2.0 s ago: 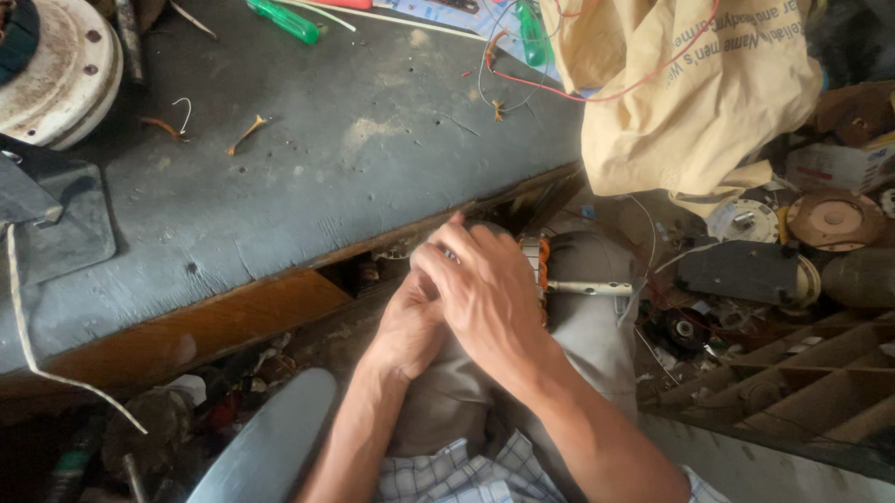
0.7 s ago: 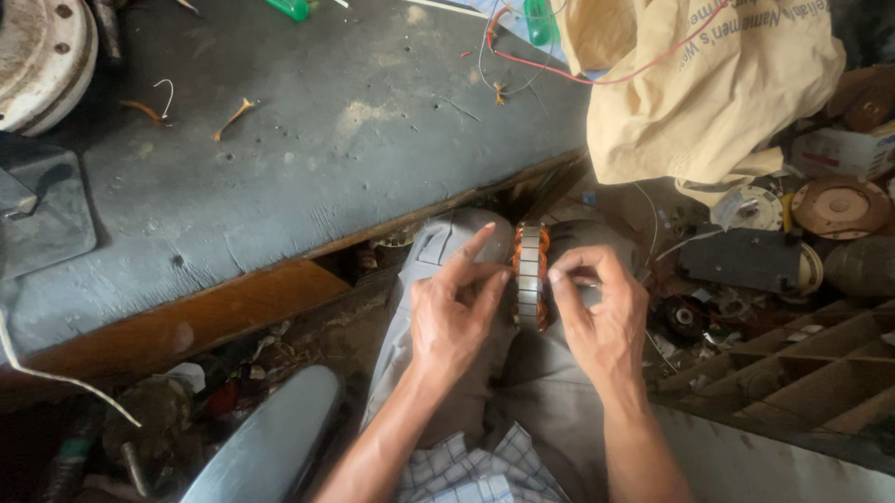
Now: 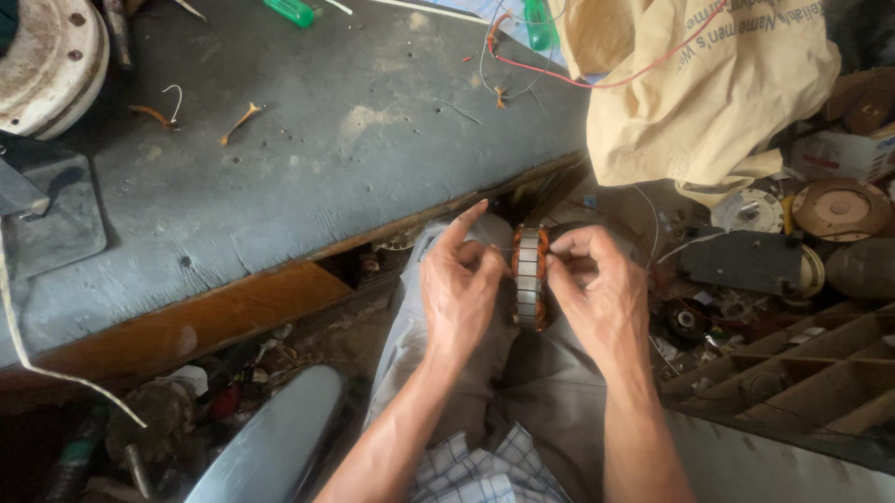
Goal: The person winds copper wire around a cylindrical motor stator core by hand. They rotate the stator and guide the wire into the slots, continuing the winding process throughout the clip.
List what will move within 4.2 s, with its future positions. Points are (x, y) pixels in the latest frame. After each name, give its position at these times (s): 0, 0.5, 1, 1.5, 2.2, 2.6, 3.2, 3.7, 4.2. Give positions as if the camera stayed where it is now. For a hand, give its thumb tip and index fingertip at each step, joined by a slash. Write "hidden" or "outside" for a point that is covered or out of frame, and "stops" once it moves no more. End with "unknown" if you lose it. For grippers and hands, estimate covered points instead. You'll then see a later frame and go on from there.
left hand: (490, 255)/(480, 203) (487, 254)/(479, 204) (469, 255)/(472, 219) (467, 283)/(461, 217) (427, 315)/(408, 245) (442, 309)/(430, 245) (491, 272)/(474, 208) (484, 264)/(463, 195) (487, 256)/(459, 192)
right hand: (551, 259)/(559, 244) (549, 262)/(553, 250) (547, 265)/(544, 250) (547, 270)/(547, 253) (464, 304)/(454, 287) (474, 329)/(469, 322) (544, 268)/(536, 262) (555, 263)/(549, 254) (558, 263)/(553, 256)

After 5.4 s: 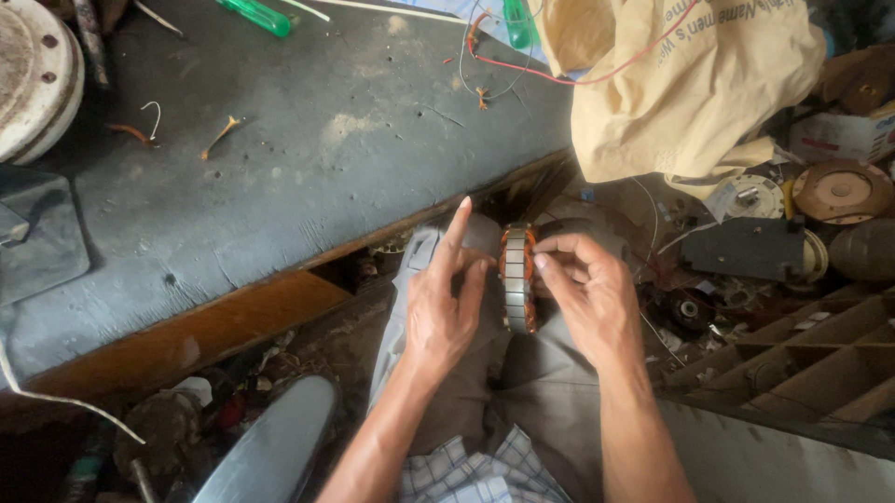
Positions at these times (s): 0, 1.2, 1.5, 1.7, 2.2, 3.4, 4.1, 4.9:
copper-wound motor stator with metal shaft: (516, 278) (515, 277) (515, 277) (514, 277) (514, 278) (504, 261) (510, 278) (511, 276)
left hand: (479, 266)/(459, 196) (457, 289)/(441, 225) (454, 290)/(438, 228) (453, 289)/(438, 228) (425, 304)/(404, 247) (472, 298)/(454, 227) (485, 277)/(456, 206) (475, 265)/(443, 212)
right hand: (540, 262)/(537, 253) (535, 263)/(529, 250) (540, 267)/(534, 253) (540, 268)/(536, 255) (540, 263)/(537, 246) (487, 308)/(478, 303) (530, 259)/(529, 243) (524, 254)/(522, 240)

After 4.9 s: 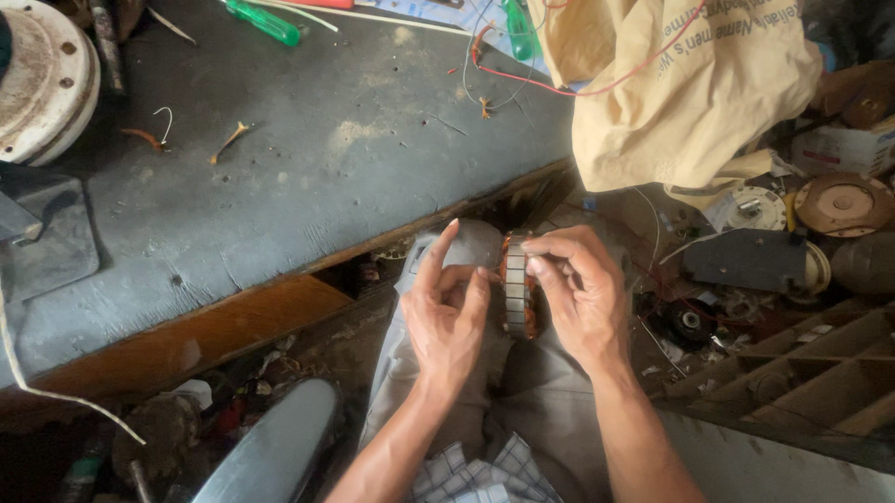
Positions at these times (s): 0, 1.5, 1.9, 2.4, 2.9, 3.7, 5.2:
copper-wound motor stator with metal shaft: (517, 284) (521, 286) (521, 286) (523, 289) (527, 299) (521, 311) (494, 275)
left hand: (482, 272)/(451, 220) (489, 269)/(483, 228) (480, 273)/(474, 237) (450, 283)/(455, 241) (429, 331)/(423, 286) (431, 355)/(425, 302) (428, 361)/(417, 298)
right hand: (531, 262)/(529, 248) (537, 268)/(542, 250) (542, 270)/(536, 258) (543, 279)/(538, 256) (511, 355)/(533, 243) (500, 373)/(522, 247) (477, 347)/(476, 290)

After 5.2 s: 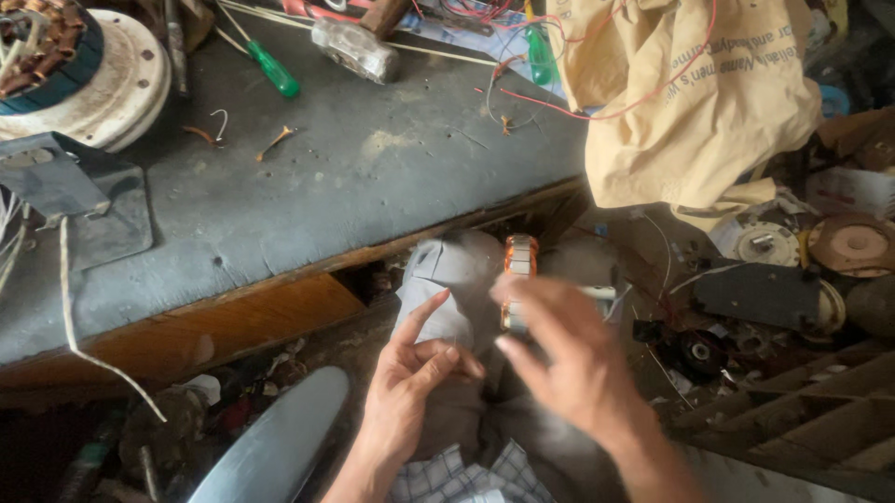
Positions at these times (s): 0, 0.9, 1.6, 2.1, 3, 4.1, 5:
copper-wound motor stator with metal shaft: (520, 272) (520, 272) (530, 288) (534, 290) (526, 291) (528, 290) (528, 266)
left hand: (453, 351)/(446, 295) (490, 314)/(468, 222) (506, 272)/(477, 205) (502, 275)/(478, 209) (463, 248)/(475, 220) (459, 277)/(463, 242) (460, 332)/(481, 254)
right hand: (501, 340)/(505, 284) (513, 307)/(509, 297) (556, 261)/(550, 254) (564, 268)/(556, 262) (549, 267)/(549, 254) (551, 261)/(545, 244) (481, 321)/(479, 314)

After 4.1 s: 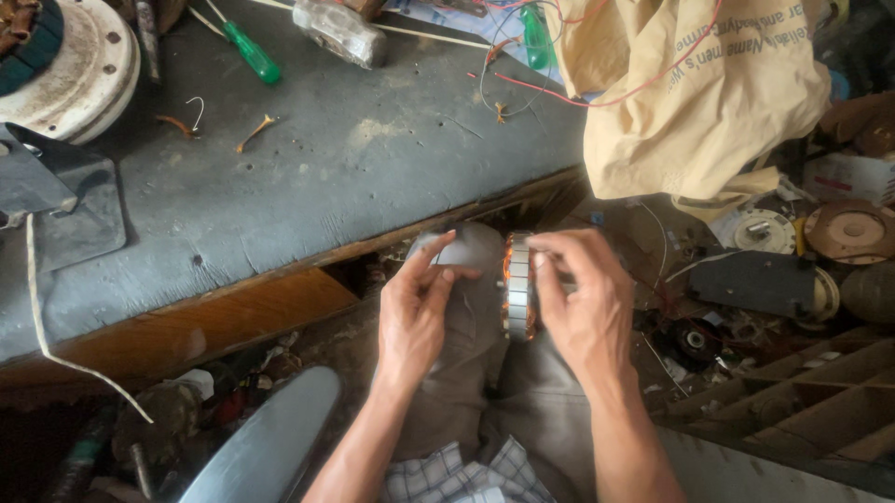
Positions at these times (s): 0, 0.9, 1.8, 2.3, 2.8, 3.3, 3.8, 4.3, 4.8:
copper-wound motor stator with metal shaft: (519, 286) (517, 261) (521, 281) stops
left hand: (448, 273)/(450, 235) (449, 330)/(469, 249) (497, 279)/(480, 214) (502, 286)/(479, 212) (500, 281)/(484, 206) (504, 280)/(487, 208) (502, 276)/(485, 211) (501, 266)/(481, 207) (500, 262)/(479, 202)
right hand: (542, 254)/(535, 237) (470, 320)/(468, 312) (545, 248)/(542, 236) (522, 239)/(521, 222) (544, 255)/(548, 236) (550, 275)/(552, 265) (552, 272)/(549, 255) (543, 262)/(550, 250) (542, 254)/(550, 243)

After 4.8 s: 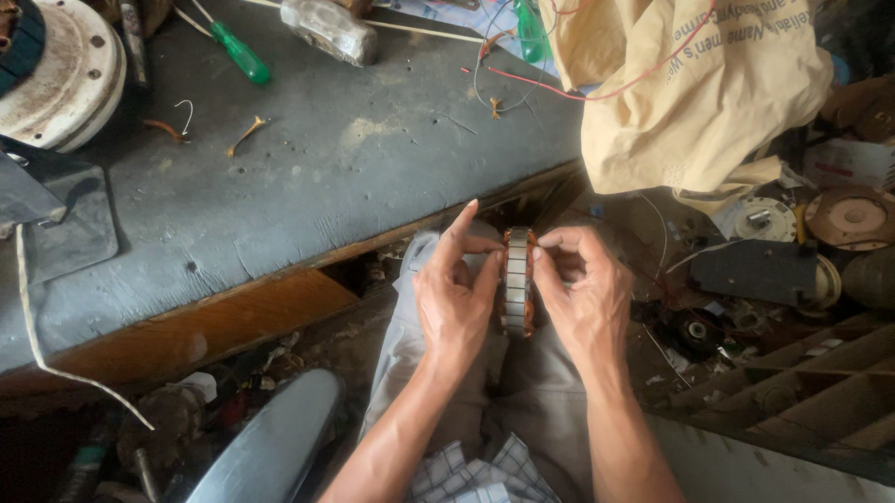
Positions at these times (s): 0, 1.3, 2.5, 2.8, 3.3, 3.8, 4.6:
left hand: (494, 262)/(471, 201) (424, 337)/(406, 264) (487, 277)/(477, 213) (490, 277)/(473, 215) (490, 283)/(461, 214) (490, 286)/(460, 215) (498, 293)/(488, 220)
right hand: (537, 252)/(545, 241) (459, 324)/(440, 301) (526, 264)/(516, 259) (525, 264)/(518, 251) (526, 274)/(522, 259) (525, 268)/(518, 258) (542, 262)/(543, 248)

